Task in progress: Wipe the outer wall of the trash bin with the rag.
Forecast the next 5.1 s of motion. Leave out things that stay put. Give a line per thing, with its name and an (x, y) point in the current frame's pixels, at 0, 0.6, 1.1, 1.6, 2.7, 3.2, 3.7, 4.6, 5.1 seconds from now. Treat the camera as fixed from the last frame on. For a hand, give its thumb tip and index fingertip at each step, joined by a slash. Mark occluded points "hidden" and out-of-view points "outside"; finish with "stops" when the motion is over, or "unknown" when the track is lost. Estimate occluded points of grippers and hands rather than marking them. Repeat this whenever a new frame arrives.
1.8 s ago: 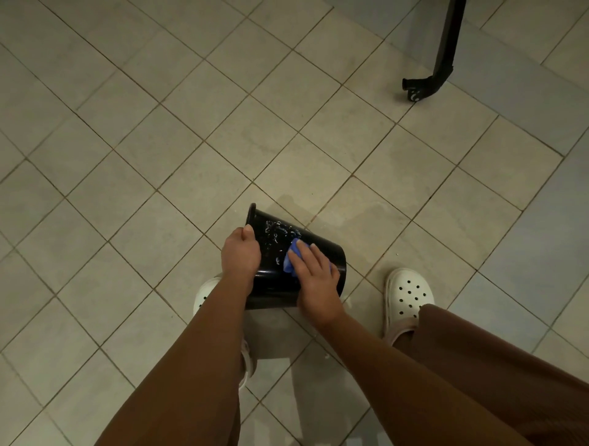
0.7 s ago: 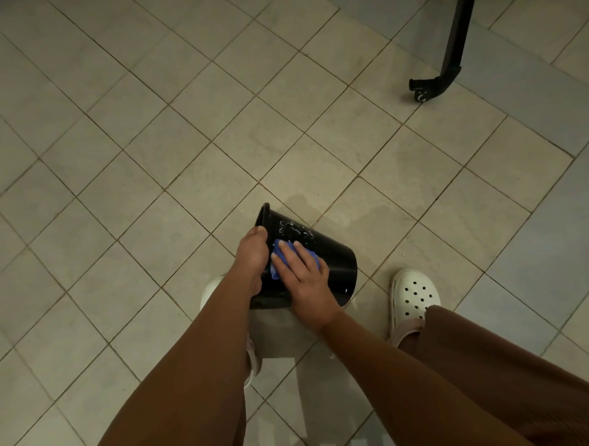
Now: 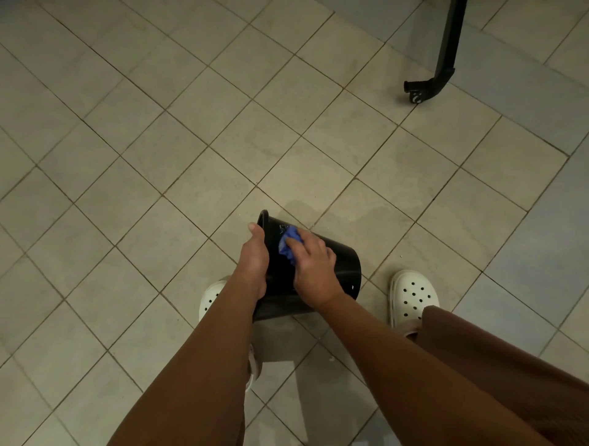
black plastic trash bin: (305, 267) (305, 263) (306, 264) (305, 260) (304, 256) (299, 252) (299, 252) (298, 251) (303, 253)
blue rag: (290, 244) (294, 244) (285, 241) (281, 236) (299, 234) (301, 243) (301, 242) (311, 237) (296, 231)
left hand: (251, 221)/(279, 238) (260, 222)/(283, 237) (264, 231)/(283, 236) (262, 228)/(280, 228) (261, 226)/(279, 226) (256, 222)/(268, 222) (256, 223)/(271, 223) (261, 224)/(276, 225) (269, 226)/(285, 224)
right hand: (294, 267)/(288, 235) (293, 271)/(292, 234) (283, 279)/(279, 240) (283, 264)/(276, 231) (302, 256)/(306, 222) (295, 277)/(299, 234) (291, 268)/(299, 229) (303, 256)/(316, 220) (295, 252)/(299, 215)

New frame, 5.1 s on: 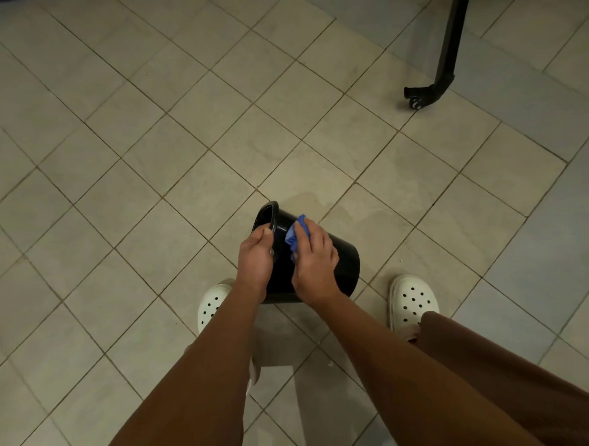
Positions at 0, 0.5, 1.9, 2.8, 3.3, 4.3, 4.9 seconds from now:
black plastic trash bin: (303, 257) (302, 260) (290, 263) (290, 260) (293, 259) (299, 255) (302, 257)
blue rag: (296, 235) (307, 237) (314, 248) (353, 244) (278, 267) (283, 244) (305, 252)
left hand: (269, 230)/(285, 228) (266, 233)/(284, 241) (246, 238)/(258, 241) (247, 242)/(259, 241) (243, 239)/(259, 239) (253, 236)/(268, 237) (254, 238)/(268, 239)
right hand: (295, 257)/(299, 220) (303, 248)/(310, 218) (307, 265)/(309, 238) (349, 260)/(357, 227) (280, 304)/(269, 266) (282, 281)/(277, 246) (309, 294)/(296, 254)

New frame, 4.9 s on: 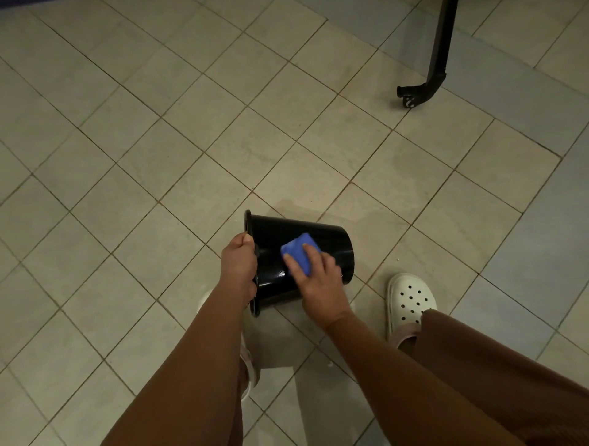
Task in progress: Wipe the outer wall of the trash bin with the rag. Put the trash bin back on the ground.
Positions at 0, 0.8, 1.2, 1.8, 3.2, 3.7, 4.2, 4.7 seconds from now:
black plastic trash bin: (297, 258) (296, 264) (294, 263) (298, 265) (307, 263) (292, 243) (280, 230) (257, 207)
blue rag: (300, 253) (333, 269) (368, 258) (349, 251) (369, 266) (302, 216) (348, 243) (308, 231)
left hand: (249, 241)/(263, 241) (244, 246)/(259, 243) (241, 247)/(253, 239) (252, 229)/(264, 237) (274, 227)/(289, 241) (266, 218)/(282, 224) (261, 210)/(271, 213) (271, 218)/(271, 208)
right hand: (305, 295)/(292, 255) (328, 308)/(326, 261) (362, 280)/(377, 243) (344, 282)/(346, 241) (360, 287)/(365, 254) (299, 241)/(297, 201) (335, 267)/(344, 231) (305, 246)/(307, 213)

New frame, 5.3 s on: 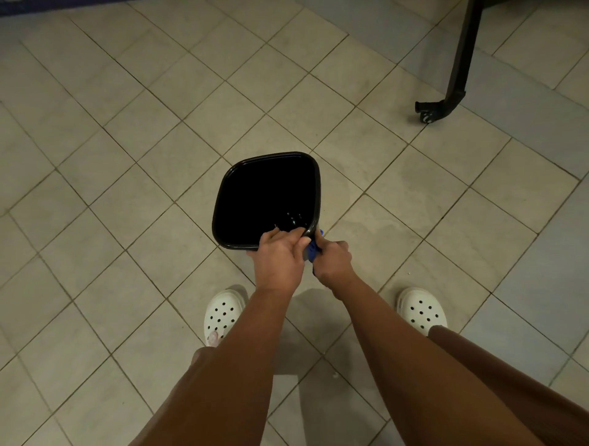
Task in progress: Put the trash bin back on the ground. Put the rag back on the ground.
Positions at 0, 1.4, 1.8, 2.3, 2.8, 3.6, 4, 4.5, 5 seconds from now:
blue rag: (313, 248) (357, 244) (371, 242) (382, 238) (393, 239) (374, 213) (362, 235) (363, 241) (371, 241)
left hand: (304, 236)/(301, 231) (336, 230)/(329, 224) (367, 217)/(365, 225) (360, 251)/(354, 228) (377, 243)/(386, 255) (367, 226)/(357, 210) (358, 262)/(361, 252) unknown
right hand: (318, 254)/(316, 227) (371, 248)/(359, 226) (376, 225)/(379, 233) (410, 227)/(394, 211) (399, 230)/(395, 222) (384, 223)/(386, 210) (374, 262)/(368, 247) (378, 267)/(375, 266) (380, 248)/(382, 249)

